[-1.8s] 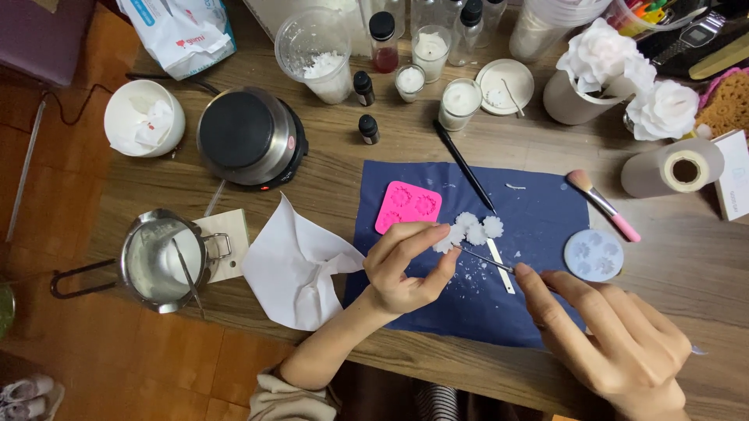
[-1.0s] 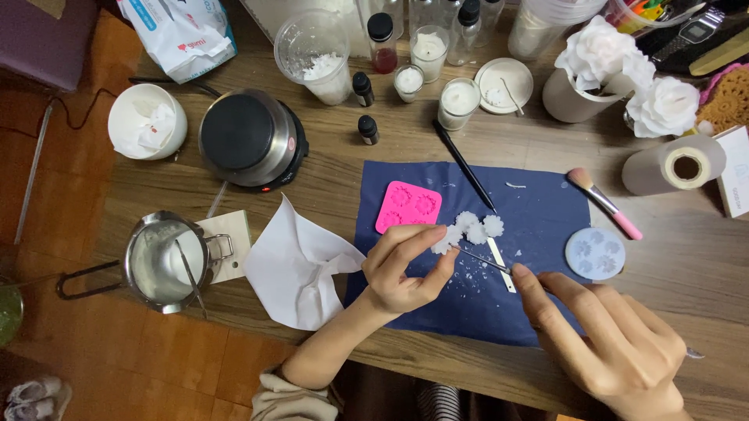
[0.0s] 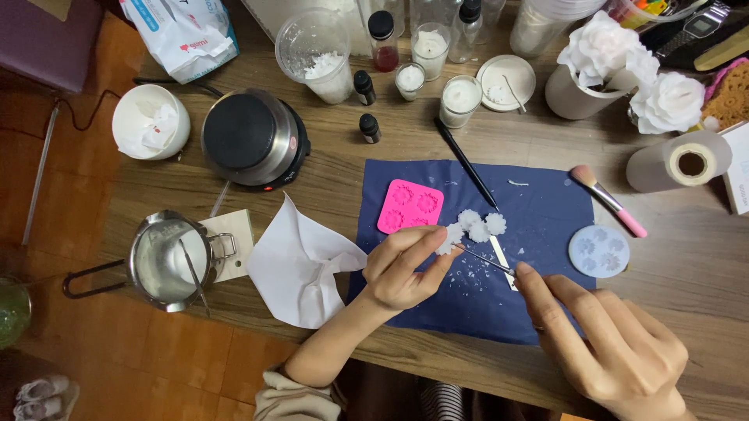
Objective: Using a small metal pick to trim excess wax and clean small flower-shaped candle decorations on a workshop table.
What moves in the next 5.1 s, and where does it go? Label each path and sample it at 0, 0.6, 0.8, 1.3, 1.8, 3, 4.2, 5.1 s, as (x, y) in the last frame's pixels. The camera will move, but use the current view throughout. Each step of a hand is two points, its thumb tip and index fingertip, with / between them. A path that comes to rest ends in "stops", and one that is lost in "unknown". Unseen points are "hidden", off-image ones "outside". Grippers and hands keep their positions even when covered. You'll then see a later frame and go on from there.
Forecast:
left hand: (454, 245)/(440, 234) (457, 245)/(442, 234) (458, 244)/(443, 236) (453, 242)/(432, 232) (435, 255)/(432, 240) stops
right hand: (542, 283)/(524, 266) (538, 278)/(526, 263) (534, 275)/(528, 261) (534, 283)/(522, 265) (541, 303)/(512, 270) (527, 277)/(517, 262) (536, 278)/(522, 259) (525, 268)/(514, 258)

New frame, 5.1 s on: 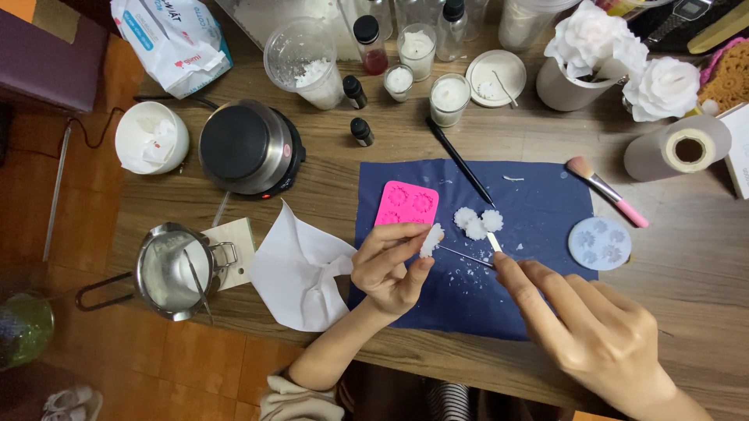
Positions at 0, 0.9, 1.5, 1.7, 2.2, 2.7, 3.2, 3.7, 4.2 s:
right hand: (514, 266)/(502, 256) (514, 264)/(502, 254) (504, 267)/(498, 253) (523, 281)/(494, 259) (520, 269)/(493, 255) (544, 270)/(497, 252) (545, 274)/(493, 251) (518, 268)/(490, 247) (524, 269)/(490, 253)

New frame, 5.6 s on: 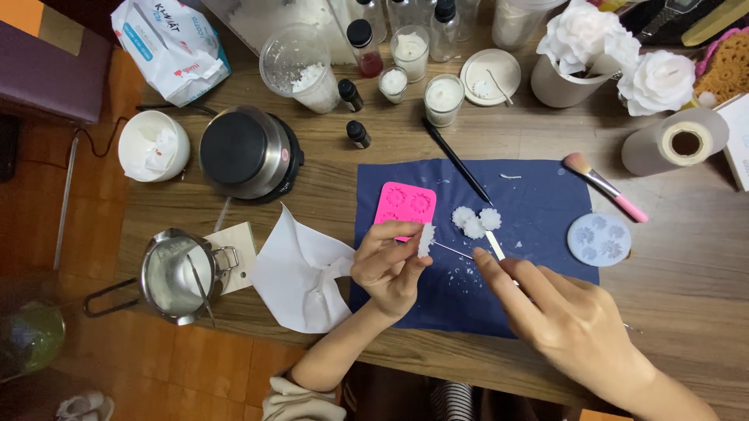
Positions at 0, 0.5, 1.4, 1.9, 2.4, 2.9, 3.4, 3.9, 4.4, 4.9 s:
white wax flower: (426, 240) (434, 241) (425, 240) (425, 238) (427, 239) (430, 237) (429, 235) (422, 229) (424, 226) (414, 211)
thin metal pick: (462, 254) (470, 250) (464, 250) (464, 249) (463, 249) (467, 249) (465, 244) (457, 239) (458, 236) (499, 264)
left hand: (426, 254)/(422, 247) (433, 256)/(428, 246) (430, 255)/(428, 237) (430, 253)/(428, 240) (431, 253)/(429, 240) (432, 250)/(430, 243) (429, 250)/(429, 232) (424, 244)/(423, 229) (427, 239)/(423, 231) (408, 223)/(412, 203)
right hand: (519, 268)/(483, 252) (531, 260)/(491, 249) (509, 264)/(489, 250) (502, 260)/(485, 249) (515, 267)/(484, 251) (521, 259)/(486, 236) (519, 256)/(494, 248) (497, 249)/(477, 234) (521, 252)/(477, 231) (499, 268)/(533, 271)

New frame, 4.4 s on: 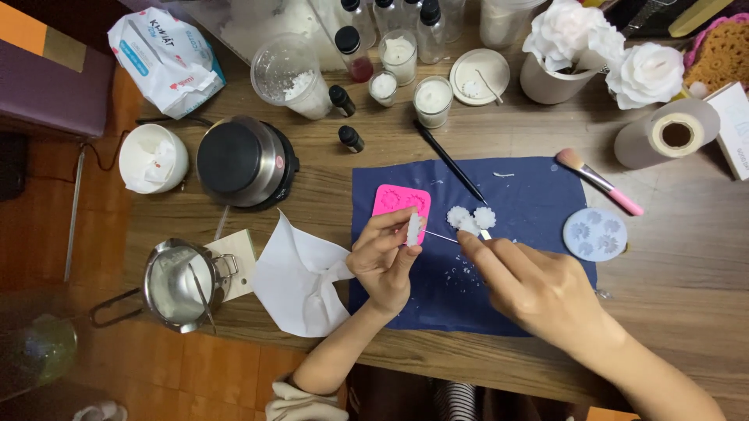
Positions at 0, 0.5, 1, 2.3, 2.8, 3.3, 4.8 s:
white wax flower: (414, 229) (404, 215) (404, 206) (414, 229) (417, 239) (424, 232) (427, 244)
thin metal pick: (448, 239) (488, 265) (609, 254) (578, 291) (600, 282) (475, 250) (457, 259)
left hand: (418, 242)/(413, 234) (398, 227)/(403, 207) (399, 217)/(404, 195) (395, 239)/(410, 225) (403, 250)/(420, 220) (410, 248)/(426, 222) (422, 262)/(423, 254)
right hand: (510, 252)/(466, 233) (487, 269)/(521, 271) (476, 256)/(480, 253) (485, 288)/(437, 268) (518, 298)/(450, 242) (537, 274)/(493, 246) (507, 254)/(473, 250)

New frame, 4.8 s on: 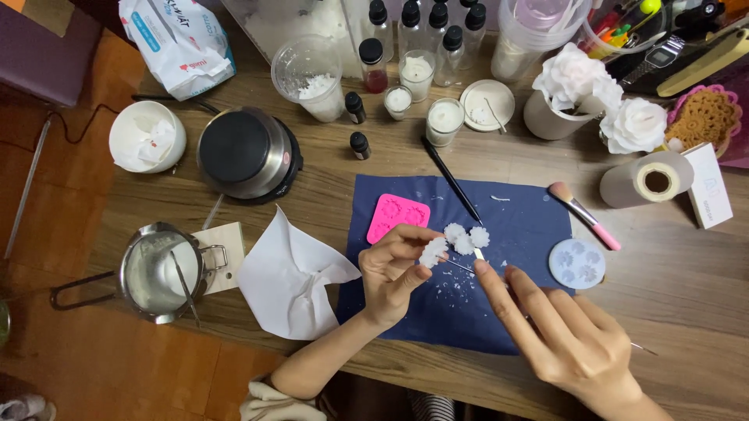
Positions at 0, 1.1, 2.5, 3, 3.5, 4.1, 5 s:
white wax flower: (433, 251) (435, 239) (432, 236) (427, 237) (427, 236) (439, 238) (432, 237)
thin metal pick: (466, 268) (467, 258) (468, 253) (457, 251) (455, 251) (467, 253) (460, 249)
left hand: (428, 268)/(427, 261) (438, 256)/(432, 250) (434, 250)/(432, 238) (430, 250)/(431, 234) (429, 248)/(428, 236) (438, 250)/(437, 238) (435, 250)/(435, 234)
right hand: (513, 267)/(483, 260) (516, 270)/(484, 249) (508, 267)/(488, 253) (492, 275)/(475, 254) (486, 271)/(471, 256) (512, 274)/(486, 256) (488, 267)/(471, 249)

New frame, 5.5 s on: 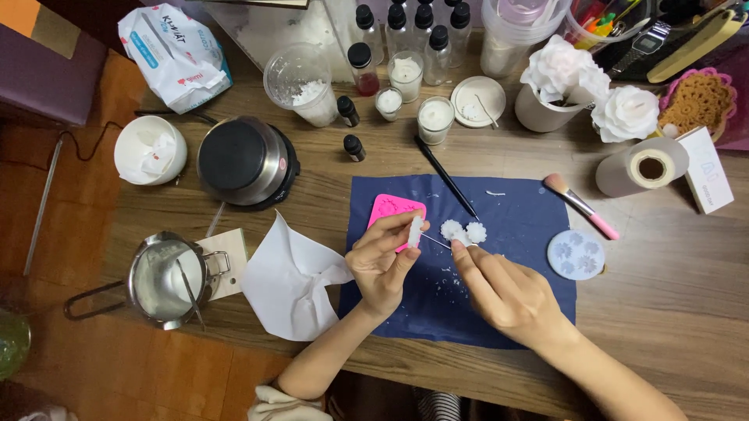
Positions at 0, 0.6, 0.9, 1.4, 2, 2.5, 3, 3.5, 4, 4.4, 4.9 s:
white wax flower: (415, 232) (424, 229) (433, 233) (434, 234) (424, 233) (424, 228) (427, 227) (420, 220) (423, 224) stops
thin metal pick: (442, 244) (446, 241) (459, 242) (464, 246) (456, 246) (451, 241) (452, 240) (445, 235) (447, 240) (455, 241) (461, 239)
left hand: (421, 246)/(419, 228) (427, 241)/(425, 233) (435, 244)/(433, 234) (438, 248)/(434, 226) (428, 247)/(428, 227) (426, 244)/(424, 224) (429, 240)/(425, 222) (423, 234)/(422, 215) (427, 237)/(423, 221) stops
right hand: (476, 261)/(454, 249) (496, 268)/(458, 246) (512, 268)/(477, 247) (494, 252)/(477, 258) (501, 265)/(474, 251) (485, 258)/(468, 254) (465, 249)/(453, 248) (483, 260)/(456, 243) (461, 254)/(450, 254) (471, 244)/(455, 250) (492, 251)/(482, 266)

